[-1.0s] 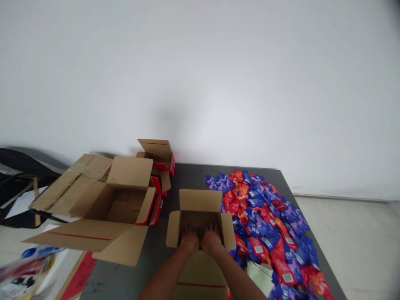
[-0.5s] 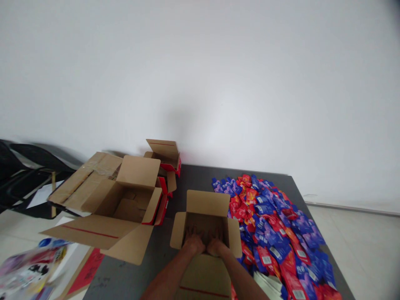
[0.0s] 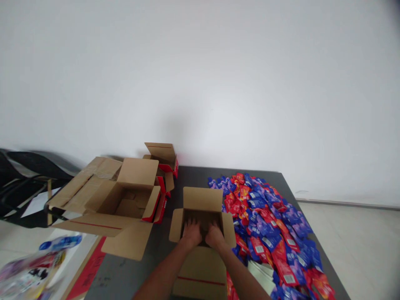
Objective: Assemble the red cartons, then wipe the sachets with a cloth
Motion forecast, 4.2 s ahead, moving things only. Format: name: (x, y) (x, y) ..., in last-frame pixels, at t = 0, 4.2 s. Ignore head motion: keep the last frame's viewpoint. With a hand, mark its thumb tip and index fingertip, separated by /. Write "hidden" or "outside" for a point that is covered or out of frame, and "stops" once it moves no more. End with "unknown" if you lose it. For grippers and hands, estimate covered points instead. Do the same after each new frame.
red cardboard carton: (202, 231) (181, 268)
left hand: (199, 236)/(200, 222) (145, 282)/(148, 269)
right hand: (209, 236)/(206, 228) (212, 261)/(210, 248)

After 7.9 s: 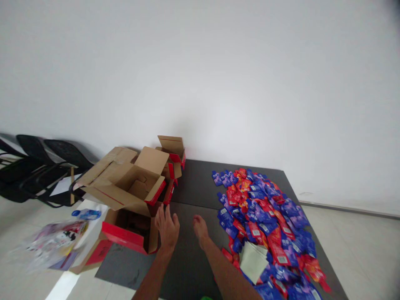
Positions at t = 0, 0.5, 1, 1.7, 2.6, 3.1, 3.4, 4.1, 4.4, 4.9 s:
pale green cloth: (254, 261) (254, 261) (254, 261) (254, 261) (254, 261) (254, 261) (254, 261) (254, 261) (254, 261) (268, 269)
red sachet: hidden hidden hidden hidden (217, 234) (216, 235) (216, 236) (216, 243) stops
left hand: (174, 215)/(169, 205) (173, 241)/(176, 228) (189, 229)/(190, 219) (231, 277)/(233, 255) (219, 243)/(221, 231) (219, 243)/(220, 231) (218, 243)/(220, 232) (225, 260)/(222, 239) (231, 259)/(225, 237) (218, 253)/(217, 236)
right hand: (194, 220)/(193, 217) (206, 225)/(205, 222) (216, 227)/(214, 224) (237, 246)/(233, 238) (224, 244)/(221, 230) (224, 245)/(220, 232) (223, 246)/(221, 233) (238, 258)/(240, 245) (242, 252)/(241, 239) (247, 253)/(257, 246)

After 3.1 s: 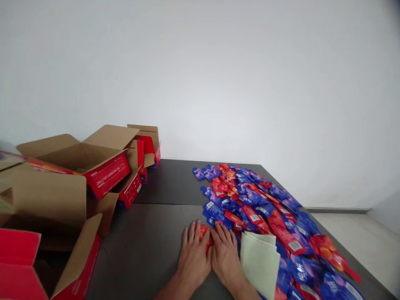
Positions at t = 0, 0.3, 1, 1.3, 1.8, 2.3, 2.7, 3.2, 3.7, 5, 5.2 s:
pale green cloth: (259, 262) (259, 262) (259, 262) (259, 262) (286, 264) (257, 232) (203, 234) (204, 231) (203, 239) (194, 265) (202, 253)
red sachet: (205, 236) (206, 242) (208, 260) (209, 256) (209, 258) (200, 239) (192, 251) (200, 264) (197, 257) (189, 254) (200, 258)
left hand: (210, 248)/(210, 228) (209, 248)/(210, 229) (224, 269)/(214, 237) (232, 263)/(218, 233) (211, 263)/(207, 234) (194, 243)/(193, 220) (197, 246)/(198, 230) (203, 261)/(208, 237) (199, 254)/(198, 235) (187, 229)/(189, 231) (195, 237)/(203, 231)
right hand: (217, 248)/(210, 229) (217, 249)/(211, 231) (242, 258)/(240, 237) (245, 247)/(240, 228) (252, 245)/(261, 229) (256, 238)/(262, 220) (205, 236)/(201, 222) (209, 240)/(202, 228) (206, 243)/(201, 233) (193, 257)/(191, 243) (203, 245)/(200, 234)

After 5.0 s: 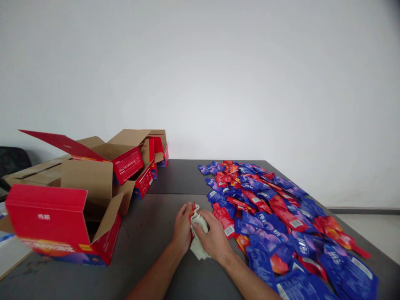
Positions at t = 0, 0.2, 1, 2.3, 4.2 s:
pale green cloth: (199, 233) (206, 225) (201, 225) (207, 226) (206, 216)
red sachet: (193, 214) (200, 213) hidden (172, 201) (170, 204)
red sachet: (224, 221) (224, 221) (224, 221) (224, 221) (200, 232)
left hand: (191, 204)/(194, 208) (199, 207)/(205, 205) unknown
right hand: (198, 224)/(195, 214) (205, 216)/(203, 208) (205, 226)/(196, 218) (208, 223)/(203, 219) (207, 212)/(214, 198)

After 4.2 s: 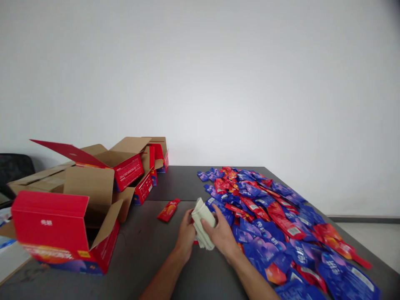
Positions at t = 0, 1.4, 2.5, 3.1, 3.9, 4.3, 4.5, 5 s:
pale green cloth: (203, 223) (203, 215) (203, 217) (196, 223) (210, 216) (200, 223) stops
red sachet: (196, 239) (198, 223) (197, 231) (196, 211) (193, 218) (196, 214) (200, 211) (195, 225)
left hand: (202, 220)/(199, 210) (203, 226)/(203, 207) (200, 238)/(206, 211) (193, 231)/(199, 206) (191, 222)/(191, 207) (193, 208)/(200, 209) (190, 208)/(200, 210) (193, 210)/(201, 212)
right hand: (204, 219)/(212, 205) (211, 226)/(206, 213) (204, 223)/(198, 215) (198, 231)/(192, 226) (208, 216)/(208, 210) (198, 229)/(194, 219) (197, 231)/(191, 222) (201, 230)/(194, 220)

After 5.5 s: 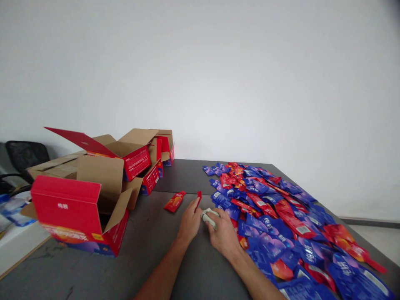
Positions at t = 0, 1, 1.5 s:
pale green cloth: (209, 217) (228, 204) (226, 204)
red sachet: (198, 203) (195, 212) (195, 212)
left hand: (200, 209)/(202, 197) (225, 213)/(227, 198) (220, 212)/(222, 212)
right hand: (210, 223)/(203, 218) (230, 210)/(228, 204) (227, 208)/(225, 201)

